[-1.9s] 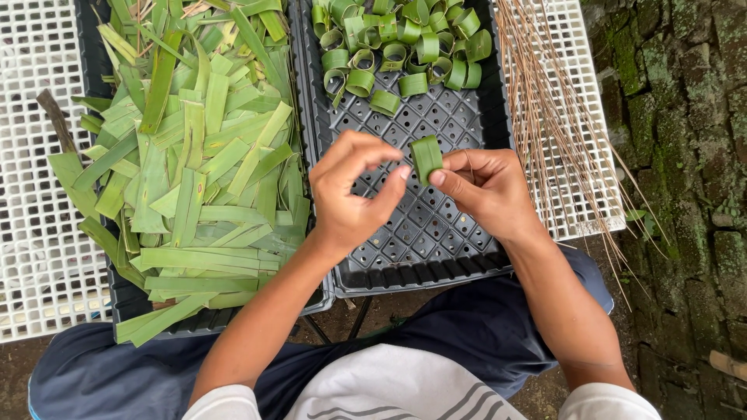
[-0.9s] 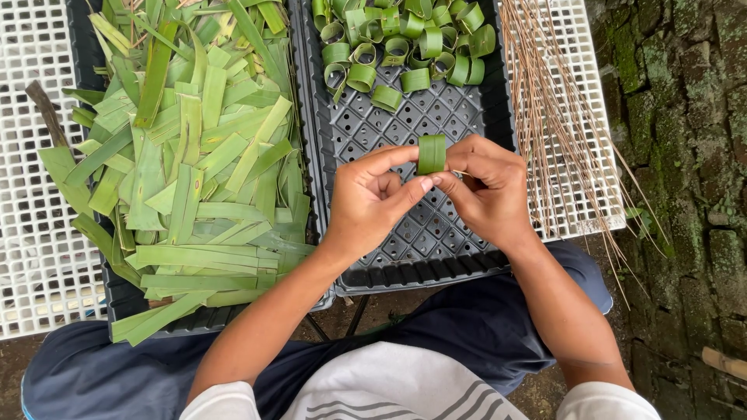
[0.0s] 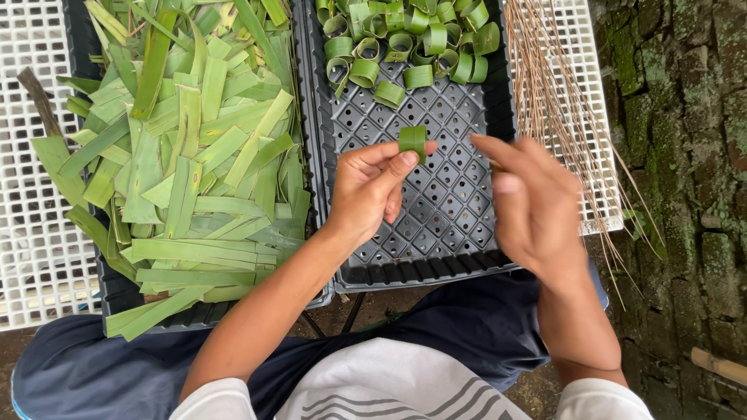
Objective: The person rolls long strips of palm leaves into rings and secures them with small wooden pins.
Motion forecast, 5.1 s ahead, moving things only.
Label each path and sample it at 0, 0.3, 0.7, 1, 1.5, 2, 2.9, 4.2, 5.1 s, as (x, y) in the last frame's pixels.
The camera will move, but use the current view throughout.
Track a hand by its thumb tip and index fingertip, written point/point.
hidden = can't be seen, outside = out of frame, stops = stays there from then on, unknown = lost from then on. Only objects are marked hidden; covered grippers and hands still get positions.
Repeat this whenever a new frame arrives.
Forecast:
green palm leaf ring: (412, 144) (414, 151) (414, 151) (418, 156) (423, 160) (423, 169) (413, 155) (417, 153) (428, 172)
thin wooden stick: (459, 174) (456, 174) (437, 170) (435, 173) (435, 180) (432, 183) (427, 172) (427, 169) (434, 181)
left hand: (415, 149)/(426, 138) (420, 165)/(427, 154) (421, 170)/(430, 152) (422, 174)/(433, 156) (419, 181)/(429, 169) (419, 178)/(437, 179) (408, 174)/(421, 161) (415, 168)/(419, 165) (416, 182)/(425, 179)
right hand: (508, 172)/(475, 144) (464, 176)/(456, 179) (441, 174)/(439, 175) (439, 175)/(437, 180) (444, 182)/(438, 194) (441, 182)/(435, 200) (436, 174)/(432, 172) (435, 164)/(432, 171) (437, 177)/(440, 184)

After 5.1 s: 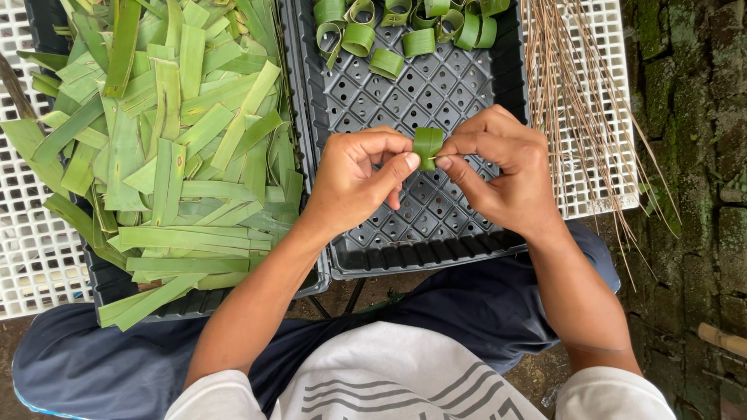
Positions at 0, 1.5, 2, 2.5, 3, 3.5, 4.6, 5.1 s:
green palm leaf ring: (427, 147) (426, 147) (422, 143) (428, 154) (430, 164) (430, 165) (419, 142) (423, 144)
thin wooden stick: (434, 157) (435, 158) (432, 159) (437, 164) (441, 173) (439, 175) hidden (430, 160)
left hand: (415, 158)/(424, 155) (423, 169)/(430, 155) (420, 160)/(425, 160) (423, 174)/(434, 161) (422, 180)/(429, 173) (420, 182)/(430, 172) (417, 157)/(422, 170) (412, 162)/(418, 167)
right hand: (437, 152)/(441, 160) (439, 159)/(442, 165) (439, 155)/(445, 167) (438, 162)/(444, 170) (438, 170)/(445, 175) (437, 172)/(445, 180) (437, 148)/(439, 155) (432, 153)/(436, 165)

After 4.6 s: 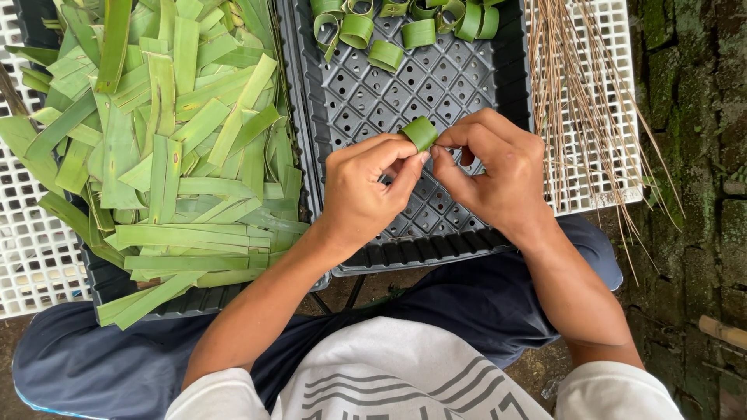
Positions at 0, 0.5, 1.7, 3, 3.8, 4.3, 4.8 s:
green palm leaf ring: (419, 134) (423, 136) (430, 140) (436, 148) hidden hidden hidden
thin wooden stick: hidden (432, 151) hidden hidden (452, 124) (434, 133) (432, 145)
left hand: (417, 150)/(423, 162) (412, 154)/(419, 159) (426, 157)/(427, 158) (435, 159)/(429, 129) (472, 135)/(483, 109) (456, 134)/(468, 137) (402, 125)/(409, 132)
right hand: (438, 140)/(440, 147) (433, 145)/(437, 157) (428, 175)/(453, 109) (430, 158)/(434, 118) (488, 134)/(483, 121) (486, 140)/(483, 141) (480, 144)/(475, 158)

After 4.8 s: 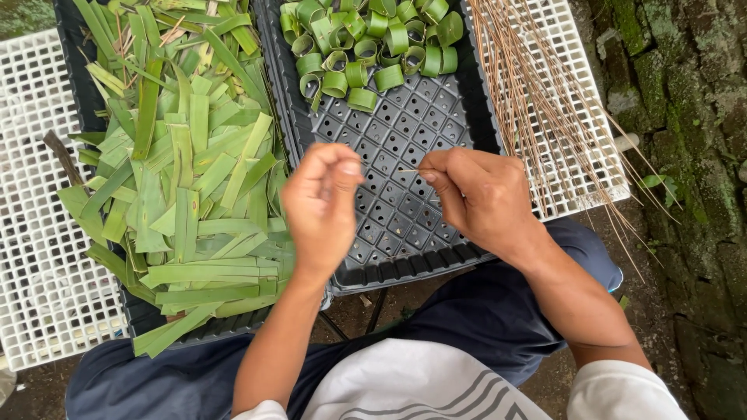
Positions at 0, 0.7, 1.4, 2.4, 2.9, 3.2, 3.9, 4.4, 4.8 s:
thin wooden stick: (411, 170) (398, 200) (403, 214) (458, 175) (492, 174) stops
green palm leaf strip: (198, 123) (198, 123) (198, 123) (198, 123) (198, 123) (198, 123) (241, 67) (387, 152) (384, 149)
left hand: (355, 156)/(363, 161) (388, 200)/(387, 188) (372, 207)/(377, 231) (229, 182)/(236, 181) (189, 199)/(200, 188) (187, 160)/(191, 150) (217, 29)/(205, 25) (371, 128)/(361, 108) (386, 149)/(381, 128)
right hand: (424, 163)/(423, 175) (409, 192)/(413, 202) (412, 201)/(410, 215) (384, 194)/(389, 197) (389, 206)/(388, 196) (387, 202)/(388, 192) (395, 185)/(392, 176) (407, 178)/(399, 180) (404, 179)/(396, 182)

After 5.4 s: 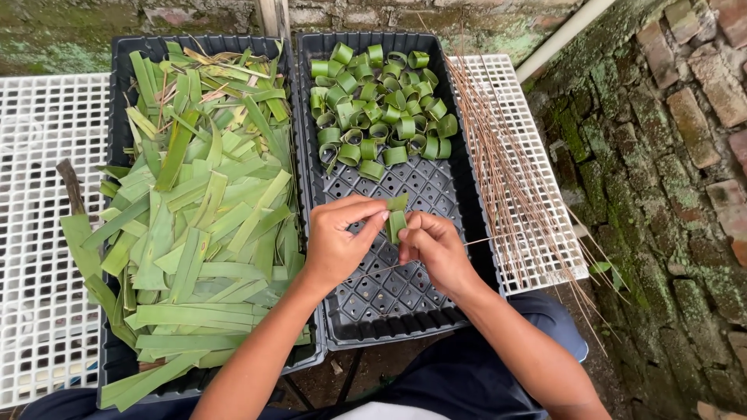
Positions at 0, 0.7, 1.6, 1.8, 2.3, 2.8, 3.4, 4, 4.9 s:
thin wooden stick: (470, 243) (470, 243) (470, 243) (470, 243) (470, 243) (470, 243) (464, 241) (400, 235) (398, 237)
green palm leaf strip: (397, 218) (398, 226) (401, 214) (398, 213) (408, 211) (390, 212) (353, 192) (384, 216) (385, 220)
left hand: (381, 208)/(396, 203) (376, 214)/(398, 221) (396, 226)/(393, 228) (393, 225)/(394, 225) (400, 239)/(404, 216) (395, 224)/(397, 215) (364, 203)/(366, 195) (392, 231)/(396, 219) (386, 232)/(392, 221)
right hand: (402, 231)/(408, 247) (403, 234)/(391, 239) (398, 227)/(395, 236) (399, 228)/(400, 227) (405, 222)/(408, 226) (394, 226)/(395, 222) (359, 270)/(369, 276) (405, 234)/(406, 235) (405, 235)/(399, 244)

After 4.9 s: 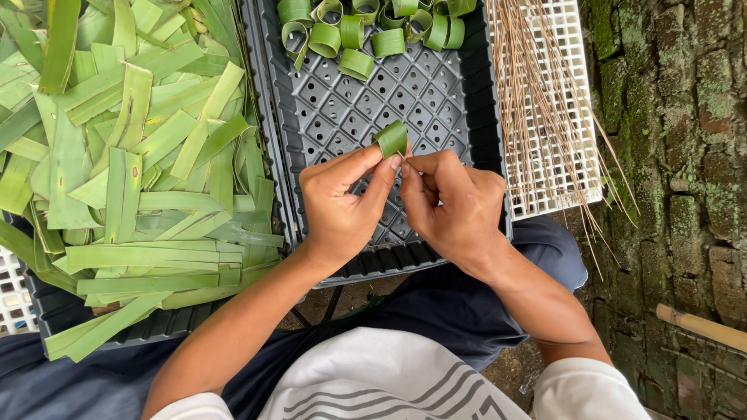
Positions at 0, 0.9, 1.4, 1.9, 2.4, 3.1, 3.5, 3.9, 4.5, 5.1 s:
thin wooden stick: (403, 157) (400, 154) (400, 152) (401, 151) (404, 156) (408, 158) (410, 161) (412, 169) (411, 179) (411, 180)
green palm leaf strip: (392, 139) (393, 140) (395, 137) (393, 136) (396, 141) (399, 144) (401, 150) (401, 159) (401, 170) (402, 172)
left hand: (392, 156)/(403, 141) (386, 153)/(403, 155) (385, 153)/(403, 151) (385, 154)/(396, 139) (394, 157)/(405, 137) (391, 159)/(398, 154) (391, 164)/(400, 161) (393, 173)/(398, 168) (393, 183)/(397, 183) (392, 186)/(396, 186)
right hand: (417, 158)/(410, 172) (410, 155)/(406, 164) (410, 154)/(407, 160) (412, 147)/(411, 157) (414, 148)/(412, 155) (415, 155)/(415, 162) (416, 158)/(415, 167) (414, 165)/(414, 173) (409, 174)/(410, 180) (408, 175)/(409, 181)

